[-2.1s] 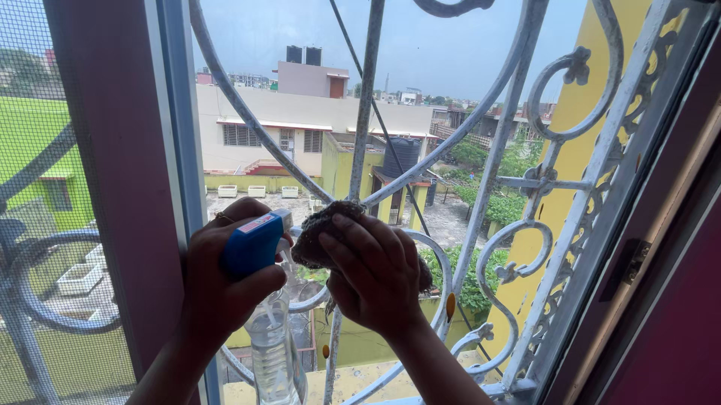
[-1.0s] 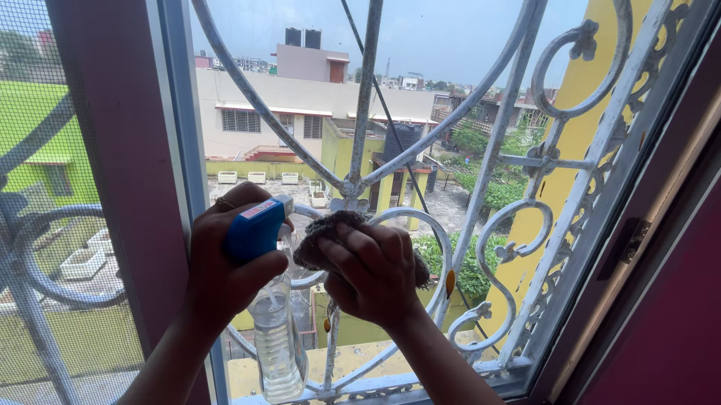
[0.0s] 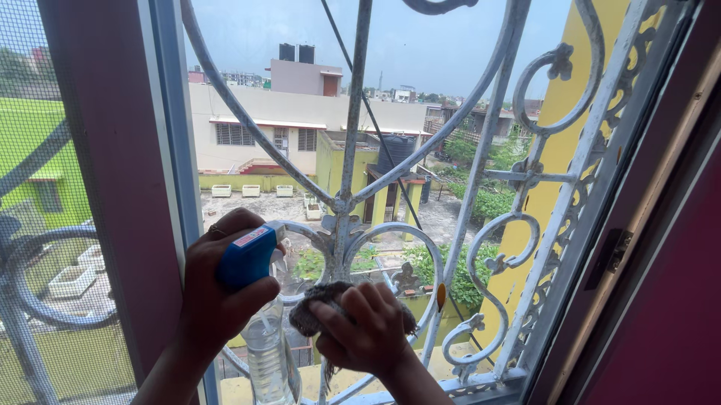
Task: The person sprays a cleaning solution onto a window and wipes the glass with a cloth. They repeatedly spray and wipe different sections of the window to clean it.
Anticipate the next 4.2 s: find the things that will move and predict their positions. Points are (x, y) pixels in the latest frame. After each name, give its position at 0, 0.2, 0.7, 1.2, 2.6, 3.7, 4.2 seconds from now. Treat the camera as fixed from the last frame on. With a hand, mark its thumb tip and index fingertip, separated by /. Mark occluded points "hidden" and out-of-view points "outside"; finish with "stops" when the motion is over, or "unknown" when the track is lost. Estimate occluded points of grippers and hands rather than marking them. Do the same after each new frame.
clear spray bottle with blue head: (259, 311) (261, 312) (260, 310) (261, 313) (260, 334) stops
dark grey cleaning cloth: (344, 314) (351, 320) (345, 280) (346, 298) (352, 231) (350, 243) (353, 316)
left hand: (273, 286)/(275, 257) (274, 287)/(278, 256) (272, 286)/(274, 256) (272, 288)/(276, 258) (271, 313)/(274, 279) stops
right hand: (316, 328)/(317, 306) (321, 336)/(322, 314) (324, 293)/(318, 261) (331, 310)/(324, 281) (327, 242)/(322, 209) (330, 255)/(324, 223) (330, 332)/(318, 309)

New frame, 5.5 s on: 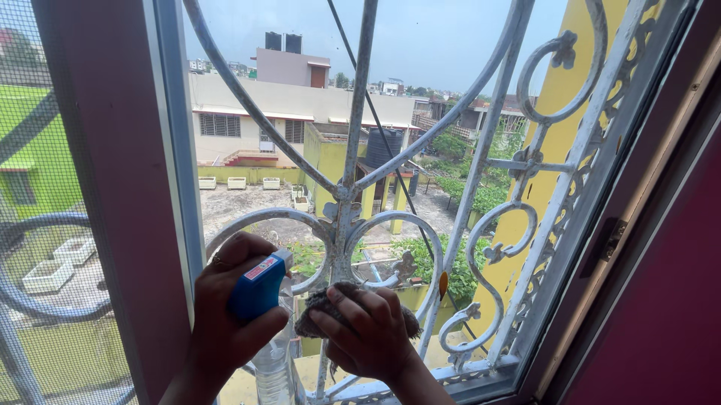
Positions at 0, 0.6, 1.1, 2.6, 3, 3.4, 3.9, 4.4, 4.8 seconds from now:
clear spray bottle with blue head: (268, 332) (267, 333) (263, 354) (275, 367) stops
dark grey cleaning cloth: (349, 315) (342, 212) (345, 252) (350, 251) (353, 294) (352, 271) (350, 281) (350, 323) (352, 276)
left hand: (281, 313)/(283, 270) (278, 313)/(283, 267) (276, 342)/(284, 302) (287, 349)/(292, 308) (284, 351)/(288, 332) (289, 349)/(293, 325) (289, 353)/(291, 332) (289, 350)/(295, 324) (291, 353)/(297, 326)
right hand: (327, 332)/(314, 311) (328, 231)/(319, 196) (326, 269)/(317, 244) (335, 267)/(330, 241) (335, 309)/(330, 287) (335, 291)/(331, 265) (333, 297)/(325, 270) (336, 338)/(319, 313) (333, 290)/(315, 270)

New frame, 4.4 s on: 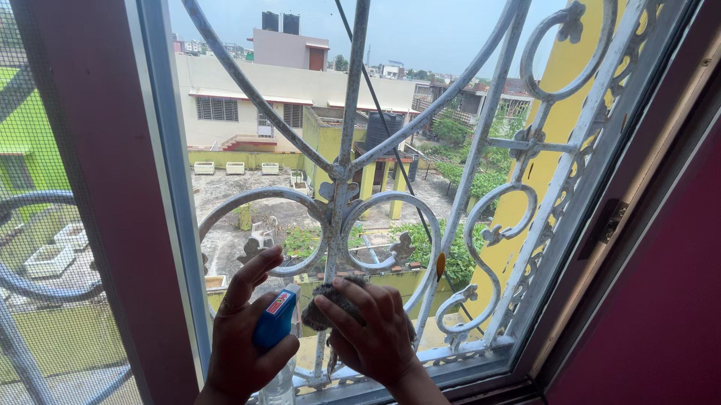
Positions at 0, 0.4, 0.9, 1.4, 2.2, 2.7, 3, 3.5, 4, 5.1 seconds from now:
clear spray bottle with blue head: (276, 349) (279, 352) (284, 378) (288, 398) outside outside outside stops
dark grey cleaning cloth: (349, 306) (351, 260) (351, 266) (350, 272) (360, 324) (354, 318) (347, 287) (351, 327) (358, 358) (344, 312)
left hand: (289, 333)/(294, 307) (290, 335)/(296, 309) (299, 357)/(300, 332) (304, 376)/(302, 345) (300, 387)/(300, 356) (301, 390)/(297, 356) (298, 387)/(296, 351) (299, 387)/(298, 351) (301, 385)/(298, 352) (300, 387)/(279, 334)
right hand: (335, 321)/(318, 297) (332, 273)/(313, 253) (330, 283)/(318, 262) (334, 287)/(319, 271) (343, 339)/(327, 325) (333, 331)/(318, 322) (328, 301)/(313, 283) (327, 344)/(313, 327) (332, 378)/(314, 363) (328, 327)/(314, 308)

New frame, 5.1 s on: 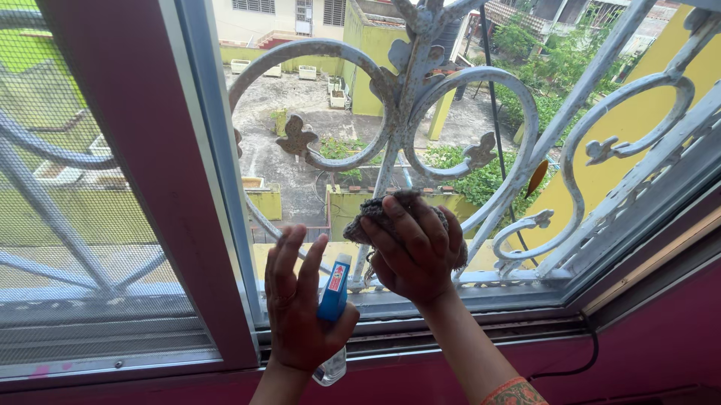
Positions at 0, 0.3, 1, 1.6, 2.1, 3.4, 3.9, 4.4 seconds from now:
clear spray bottle with blue head: (331, 321) (315, 324) (315, 324) (317, 316) (317, 316) (323, 314) stops
dark grey cleaning cloth: (402, 226) (397, 263) (394, 223) (381, 263) (381, 292) (386, 294) (403, 322) (402, 227)
left hand: (343, 299)/(323, 241) (321, 297)/(318, 244) (322, 295)/(319, 243) (325, 293)/(322, 243) (324, 292)/(322, 245) (332, 294)/(325, 243) stops
right hand: (380, 240)/(366, 217) (371, 275)/(355, 258) (372, 240)/(367, 225) (356, 280)/(343, 262) (348, 311)/(340, 294) (351, 303)/(340, 295) (354, 337)/(349, 333) (379, 244)/(365, 224)

